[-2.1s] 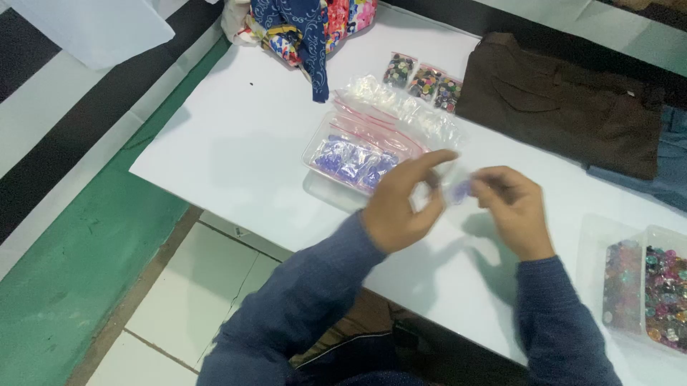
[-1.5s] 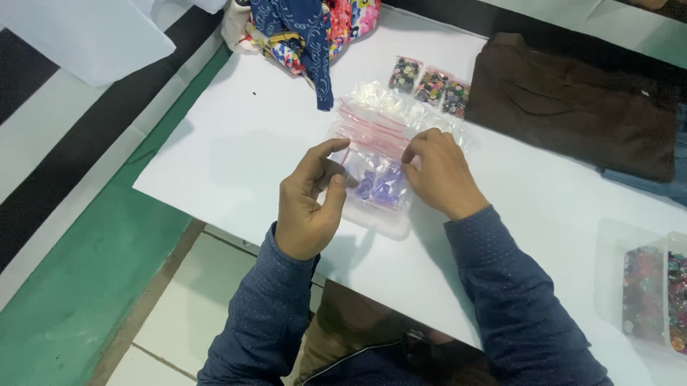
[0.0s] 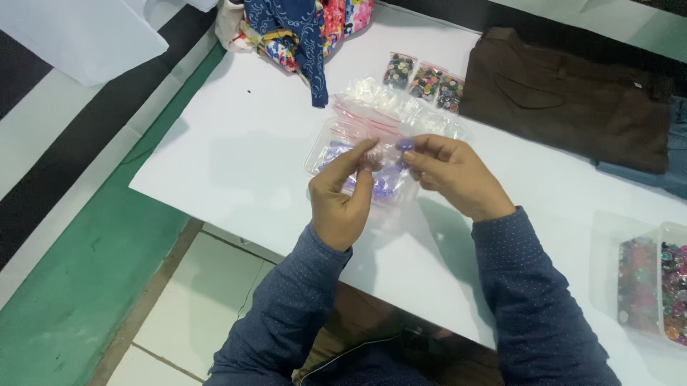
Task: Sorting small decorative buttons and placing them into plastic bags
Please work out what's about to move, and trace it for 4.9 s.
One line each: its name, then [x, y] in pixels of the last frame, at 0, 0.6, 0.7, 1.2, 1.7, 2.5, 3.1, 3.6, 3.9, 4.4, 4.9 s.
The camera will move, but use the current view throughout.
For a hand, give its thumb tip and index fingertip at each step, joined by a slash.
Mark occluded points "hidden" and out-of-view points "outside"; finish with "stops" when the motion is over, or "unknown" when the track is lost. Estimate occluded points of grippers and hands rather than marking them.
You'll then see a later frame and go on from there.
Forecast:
small zip bag of purple buttons: [393, 161] [393, 168] [393, 168] [388, 171] [391, 169] [398, 174] stops
left hand: [364, 169]/[375, 141] [385, 197]/[392, 192] [384, 199]/[394, 193] [389, 207]/[391, 197] [408, 209]/[406, 190] [519, 208]/[528, 177] [561, 243]/[584, 222] outside outside outside [686, 272]/outside
right hand: [403, 155]/[398, 149] [407, 153]/[398, 142] [409, 152]/[399, 142] [398, 166]/[394, 158] [406, 162]/[408, 156] [530, 208]/[542, 185] [571, 293]/[571, 271] outside/[672, 290] outside outside/[683, 278] outside

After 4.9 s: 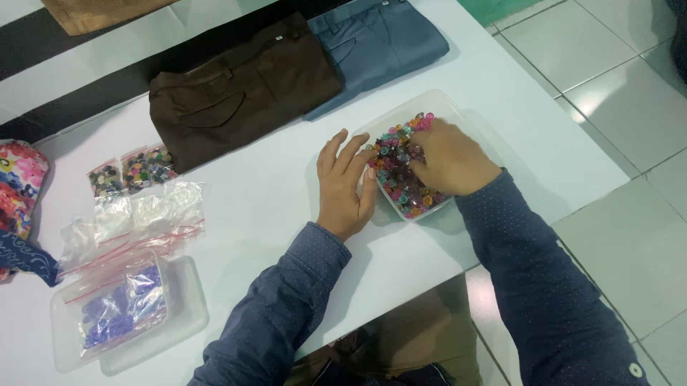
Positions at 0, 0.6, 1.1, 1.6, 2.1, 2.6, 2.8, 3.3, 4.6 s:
left hand: [368, 170]/[377, 156] [369, 170]/[378, 155] [368, 171]/[377, 155] [371, 171]/[378, 155] [370, 173]/[375, 145] [364, 174]/[374, 164] [364, 170]/[373, 163] [361, 169]/[370, 164] [396, 139]/[397, 144]
right hand: [412, 163]/[413, 145] [399, 193]/[415, 206] [423, 166]/[404, 142] [425, 166]/[415, 156] [450, 111]/[441, 106] [402, 170]/[403, 169] [404, 180]/[400, 175] [417, 157]/[414, 149] [436, 154]/[423, 147]

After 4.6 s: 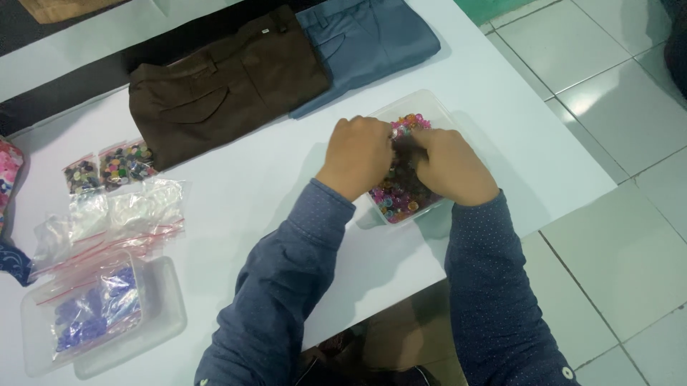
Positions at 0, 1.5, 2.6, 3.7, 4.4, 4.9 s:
left hand: [381, 140]/[382, 145] [380, 148]/[379, 145] [371, 147]/[377, 141] [378, 150]/[380, 139] [381, 164]/[387, 159] [379, 161]/[383, 150]
right hand: [421, 157]/[408, 149] [410, 170]/[399, 175] [413, 154]/[397, 140] [428, 181]/[424, 178] [443, 153]/[421, 127] [433, 133]/[430, 117]

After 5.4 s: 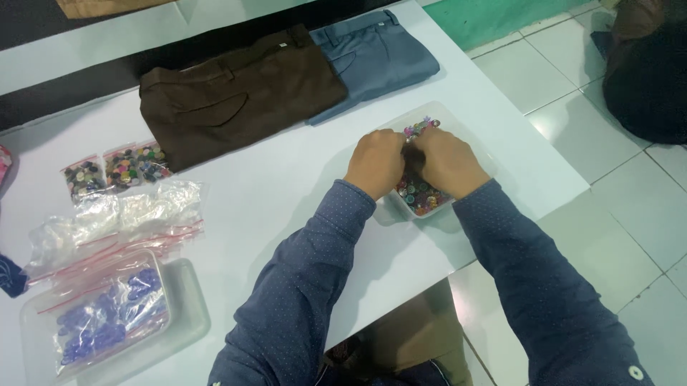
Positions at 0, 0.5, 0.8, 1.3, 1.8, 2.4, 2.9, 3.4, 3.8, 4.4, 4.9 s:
small purple button: hidden [416, 135] [413, 136] [328, 142] [247, 173] [258, 179] [262, 183] [265, 189] stops
small purple button: hidden [422, 134] [420, 132] [335, 140] [256, 171] [267, 176] [268, 182] stops
left hand: [393, 155]/[398, 147] [410, 142]/[416, 137] [410, 142]/[418, 136] [324, 149]/[327, 132] [246, 180]/[244, 170] [252, 187]/[254, 177] [255, 192]/[255, 184] [252, 194]/[251, 182] [262, 202]/[265, 188] [416, 203]/[405, 194] [413, 201]/[406, 175]
right hand: [427, 164]/[417, 152] [427, 140]/[420, 138] [426, 136]/[415, 130] [336, 150]/[331, 139] [257, 178]/[249, 172] [272, 182]/[266, 175] [269, 185]/[264, 178] [277, 193]/[271, 178] [322, 244]/[310, 225] [430, 198]/[440, 216] [432, 193]/[423, 179]

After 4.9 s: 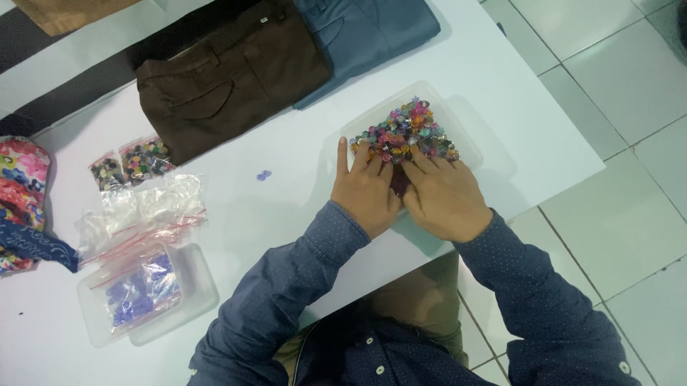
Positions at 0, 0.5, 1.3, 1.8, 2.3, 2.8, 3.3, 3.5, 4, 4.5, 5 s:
small purple button: hidden hidden hidden hidden hidden hidden [374, 140] [370, 146] [302, 171] [261, 187] [261, 179]
small purple button: hidden hidden hidden hidden hidden hidden [378, 140] [371, 146] [303, 170] [262, 189] [249, 184]
left hand: [390, 194]/[388, 164] [394, 196]/[396, 178] [361, 155]/[368, 146] [383, 154]/[386, 154] [380, 144]/[388, 143] [374, 148]/[379, 141] [370, 144]/[376, 134] [370, 150]/[373, 139] [305, 175]/[299, 167] [263, 192]/[260, 186] [261, 189]/[260, 183]
right hand: [407, 187]/[404, 168] [409, 198]/[415, 201] [408, 186]/[413, 184] [413, 177]/[424, 189] [426, 163]/[422, 155] [399, 151]/[393, 140] [381, 150]/[378, 136] [372, 151]/[369, 140] [313, 174]/[301, 162] [271, 189]/[267, 184] [256, 186]/[254, 180]

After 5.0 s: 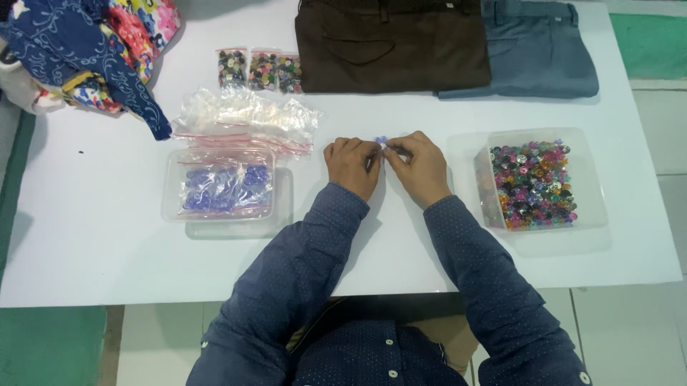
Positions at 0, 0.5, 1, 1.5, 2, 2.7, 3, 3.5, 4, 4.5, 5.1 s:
left hand: [376, 157]/[378, 151] [378, 155]/[378, 147] [381, 155]/[379, 142] [414, 174]/[419, 163] [504, 199]/[520, 191] [517, 187]/[515, 190] [512, 175]/[519, 176] [519, 170]/[531, 163] [516, 169]/[516, 163] [515, 169]/[515, 169] [540, 173]/[545, 157]
right hand: [387, 152]/[387, 146] [387, 152]/[389, 145] [391, 158]/[395, 140] [408, 219]/[414, 190] [450, 266]/[450, 267] [658, 171]/[589, 163] [544, 191]/[531, 185] [559, 179]/[545, 164] [539, 204]/[518, 182] [544, 167]/[545, 153] [560, 158]/[565, 138]

